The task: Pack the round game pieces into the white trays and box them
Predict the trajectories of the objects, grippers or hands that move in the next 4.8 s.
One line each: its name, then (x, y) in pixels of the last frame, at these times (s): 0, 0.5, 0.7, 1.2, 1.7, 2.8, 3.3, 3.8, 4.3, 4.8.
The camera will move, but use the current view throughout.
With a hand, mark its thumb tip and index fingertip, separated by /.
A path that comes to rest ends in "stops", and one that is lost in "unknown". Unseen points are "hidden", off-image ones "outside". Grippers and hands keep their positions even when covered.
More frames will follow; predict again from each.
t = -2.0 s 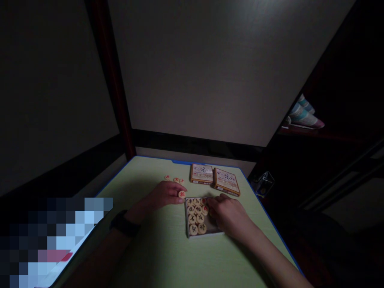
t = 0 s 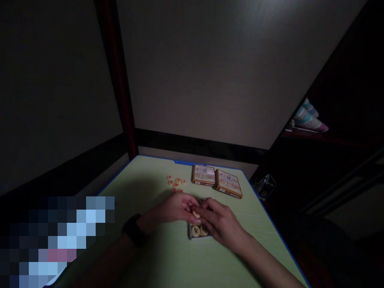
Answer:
round wooden piece with red character: (196, 214) (215, 208) (214, 210) stops
left hand: (199, 227)/(199, 213) (195, 197)/(194, 196) (184, 183)/(183, 188) (179, 179)/(178, 183) (174, 189)/(166, 190) (166, 194)/(167, 193) (174, 194)/(170, 191) (174, 194)/(178, 188) (172, 192)/(177, 189) (171, 192)/(172, 190)
right hand: (199, 219)/(191, 210) (218, 206)/(212, 207) (218, 210)/(213, 212) (218, 211)/(215, 214) (220, 212)/(213, 210) (220, 214)/(214, 210) (219, 214)/(213, 209) (217, 211)/(214, 207) (215, 198)/(215, 199) (185, 181)/(183, 183)

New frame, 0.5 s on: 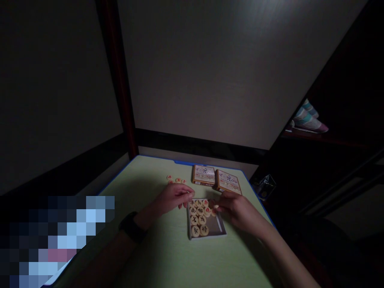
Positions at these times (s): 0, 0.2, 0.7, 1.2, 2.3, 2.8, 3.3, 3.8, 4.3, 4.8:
left hand: (195, 197)/(194, 196) (184, 183)/(183, 188) (179, 179)/(178, 183) (174, 189)/(166, 190) (166, 194)/(167, 193) (174, 194)/(170, 191) (174, 194)/(179, 188) (173, 192)/(177, 189) (171, 192)/(172, 190) (171, 192)/(172, 191)
right hand: (218, 206)/(212, 207) (218, 210)/(213, 212) (218, 211)/(215, 214) (220, 212)/(213, 210) (220, 214)/(214, 210) (219, 214)/(213, 209) (218, 211)/(214, 207) (215, 198)/(216, 199) (185, 181)/(184, 183) (184, 183)/(180, 179)

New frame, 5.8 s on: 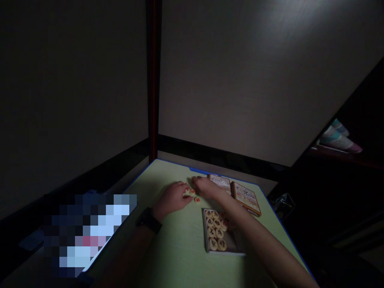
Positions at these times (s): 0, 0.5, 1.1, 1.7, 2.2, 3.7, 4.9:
round wooden piece with red character: (194, 183) (205, 192) (223, 207) (227, 236) (226, 236) hidden hidden
round wooden piece with red character: hidden hidden (203, 199) (202, 199) (201, 198) (217, 228) (226, 234)
left hand: (190, 195)/(189, 194) (206, 194)/(204, 197) (210, 203)/(206, 207) (208, 201)/(203, 206) (209, 201)/(205, 204) (221, 241)/(218, 230) (198, 190)/(196, 191)
right hand: (197, 189)/(193, 185) (206, 198)/(200, 193) (221, 215)/(220, 211) (228, 249)/(232, 238) (232, 242)/(234, 240) (221, 233)/(211, 218) (231, 238)/(224, 232)

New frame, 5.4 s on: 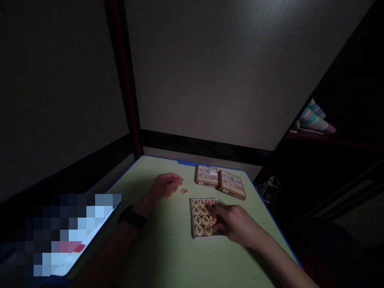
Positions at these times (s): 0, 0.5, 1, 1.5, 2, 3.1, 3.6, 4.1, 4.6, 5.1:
round wooden piece with red character: (173, 178) (173, 178) (173, 178) (173, 178) (173, 178) (174, 174) (207, 200) (220, 222) hidden hidden
round wooden piece with red character: hidden hidden (167, 195) hidden hidden (166, 192) (170, 190) (185, 191) stops
left hand: (182, 181)/(182, 182) (172, 194)/(167, 189) (169, 199)/(168, 195) (175, 193)/(176, 191) (171, 191)/(173, 190) (164, 196)/(165, 195) (167, 189)/(167, 190) (183, 190)/(182, 190) (185, 191)/(188, 191) (186, 192)/(191, 192)
right hand: (218, 225)/(215, 219) (223, 225)/(219, 220) (226, 221)/(223, 218) (220, 219)/(227, 218) (192, 190)/(191, 190) (178, 176)/(176, 177) (209, 202)/(208, 202) (224, 225)/(221, 225) (221, 220)/(214, 219) (222, 217)/(216, 212)

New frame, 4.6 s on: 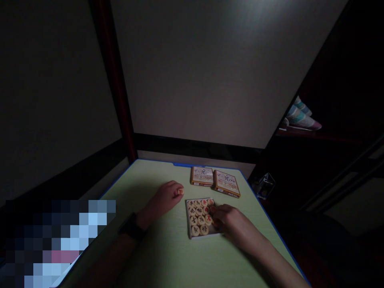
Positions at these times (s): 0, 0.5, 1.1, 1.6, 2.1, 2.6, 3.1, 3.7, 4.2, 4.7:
round wooden piece with red character: (181, 191) (182, 192) (187, 194) (199, 207) (214, 222) (215, 224) (214, 223) (214, 222) stops
left hand: (180, 193)/(183, 192) (181, 194)/(186, 193) (185, 198)/(188, 193) (197, 214)/(196, 199) (190, 202)/(186, 205) (188, 200)/(185, 205) (188, 200)/(185, 205) (175, 182)/(173, 187) (171, 197)/(168, 193) (170, 191)/(170, 190)
right hand: (216, 219)/(209, 219) (217, 215)/(211, 211) (215, 219)/(210, 216) (200, 214)/(193, 207) (217, 224)/(209, 221) (220, 225)/(215, 223) (218, 225)/(214, 221) (219, 225)/(214, 219) (214, 191)/(217, 196) (215, 191)/(219, 197)

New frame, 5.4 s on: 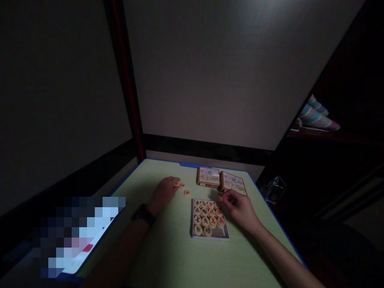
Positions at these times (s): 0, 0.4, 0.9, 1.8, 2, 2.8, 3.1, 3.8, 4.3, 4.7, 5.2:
round wooden piece with red character: (178, 185) (184, 184) (206, 204) (208, 210) (213, 213) (215, 230) (215, 232) (214, 232) (214, 232) (214, 232) hidden
round wooden piece with red character: hidden hidden hidden (205, 202) (203, 197) (201, 196) (201, 197) (201, 201) (203, 203) (208, 214) (216, 232)
left hand: (177, 186)/(181, 182) (188, 189)/(186, 182) (212, 215)/(205, 201) (209, 210)/(204, 197) (208, 205)/(202, 196) (205, 203)/(200, 196) (205, 203)/(200, 196) (207, 210)/(203, 200) (208, 214)/(206, 200) (212, 224)/(211, 205) (200, 197)/(198, 198)
right hand: (219, 197)/(222, 203) (218, 200)/(216, 201) (214, 214)/(207, 207) (211, 214)/(206, 212) (215, 219)/(213, 218) (223, 234)/(224, 245) (224, 232)/(225, 241) (216, 233)/(222, 240) (217, 226)/(217, 232) (214, 219)/(203, 210) (224, 233)/(223, 245)

